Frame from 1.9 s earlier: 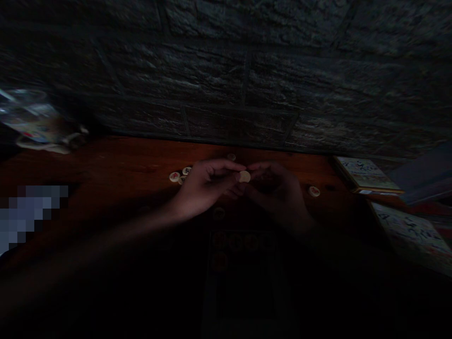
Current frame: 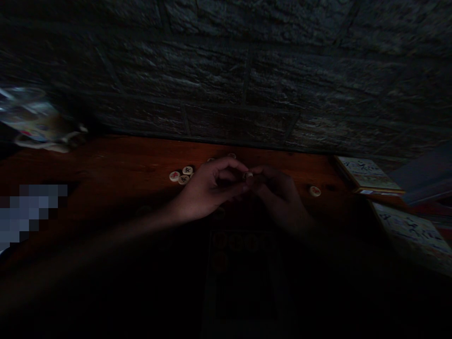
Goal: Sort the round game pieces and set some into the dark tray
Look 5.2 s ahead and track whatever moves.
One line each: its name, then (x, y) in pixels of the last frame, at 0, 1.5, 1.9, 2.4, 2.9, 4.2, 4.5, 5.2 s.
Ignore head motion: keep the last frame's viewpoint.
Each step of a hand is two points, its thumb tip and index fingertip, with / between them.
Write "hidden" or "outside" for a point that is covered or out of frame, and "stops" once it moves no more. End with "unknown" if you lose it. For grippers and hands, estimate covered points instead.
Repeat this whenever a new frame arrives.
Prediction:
left hand: (252, 187)/(249, 175) (249, 191)/(250, 180) stops
right hand: (245, 179)/(243, 181) (243, 184)/(242, 189) stops

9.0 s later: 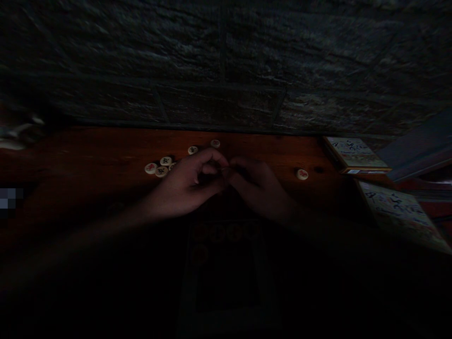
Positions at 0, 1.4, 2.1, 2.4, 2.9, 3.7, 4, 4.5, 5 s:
left hand: (227, 183)/(230, 171) (230, 180)/(230, 171) (229, 176)/(229, 164) (230, 173)/(227, 163) (229, 163)/(227, 162) (232, 166)/(232, 165) (228, 175)/(232, 165) (227, 165)/(231, 163) (230, 180)/(236, 163)
right hand: (223, 170)/(223, 178) (226, 167)/(225, 180) (224, 167)/(224, 180) (228, 165)/(227, 178) (228, 160)/(227, 177) (223, 165)/(224, 171) (221, 166)/(225, 174) (225, 164)/(225, 176) (218, 170)/(226, 174)

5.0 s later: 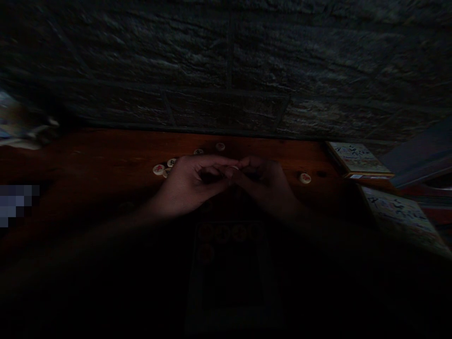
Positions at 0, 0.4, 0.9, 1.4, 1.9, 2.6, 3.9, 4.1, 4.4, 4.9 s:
left hand: (235, 183)/(242, 167) (236, 176)/(240, 162) (232, 170)/(239, 167) (236, 181)/(240, 169) (234, 171)/(236, 165) (234, 167)/(231, 162) (235, 177)/(237, 159) (236, 180)/(239, 159) (236, 180)/(238, 162) (238, 180)/(238, 165)
right hand: (225, 173)/(231, 176) (227, 167)/(228, 173) (224, 171)/(230, 177) (227, 169)/(232, 178) (226, 176)/(228, 176) (234, 162)/(232, 169) (229, 164)/(231, 178) (227, 168)/(231, 181) (230, 163)/(232, 183) (231, 163)/(231, 184)

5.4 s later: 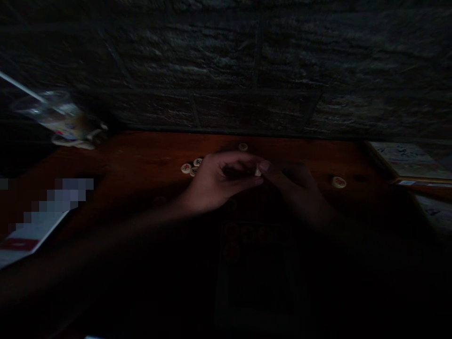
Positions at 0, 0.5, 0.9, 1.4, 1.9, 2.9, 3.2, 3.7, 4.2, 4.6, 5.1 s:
left hand: (266, 182)/(266, 168) (266, 184)/(267, 167) (265, 182)/(267, 168) (265, 182)/(264, 167) (264, 182)/(265, 166) (264, 182)/(264, 162) (262, 172)/(264, 157) (261, 174)/(267, 164) (263, 185)/(268, 163) (263, 173)/(268, 160) (260, 174)/(269, 162)
right hand: (258, 163)/(258, 187) (259, 164)/(259, 186) (260, 163)/(259, 187) (262, 160)/(260, 185) (259, 161)/(260, 184) (257, 166)/(258, 183) (258, 162)/(257, 181) (253, 168)/(258, 187) (251, 173)/(256, 186) (258, 173)/(259, 185) (254, 171)/(257, 186)

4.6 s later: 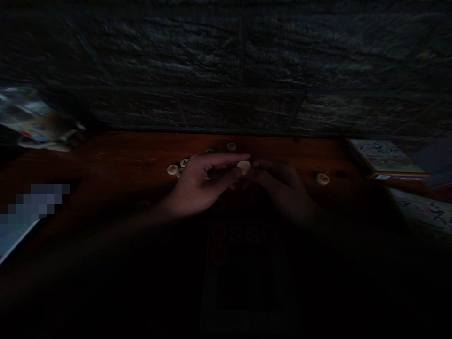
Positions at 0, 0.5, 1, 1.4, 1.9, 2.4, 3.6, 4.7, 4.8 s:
round wooden game piece with black character: (244, 168) (246, 169) (244, 169) (241, 168) (241, 165) (240, 173) (248, 250) (235, 256) (233, 260)
left hand: (249, 170)/(254, 158) (246, 172)/(255, 160) (248, 177)/(256, 164) (247, 167)/(251, 161) (244, 162)/(244, 156) (245, 168)/(246, 155) (215, 124)/(224, 121) (153, 94)/(186, 131) (142, 90)/(180, 129)
right hand: (245, 171)/(246, 183) (240, 170)/(244, 184) (240, 171)/(245, 186) (239, 171)/(243, 184) (237, 177)/(242, 163) (236, 184)/(235, 166) (260, 259)/(245, 255) (254, 262)/(234, 259) (257, 257)/(241, 251)

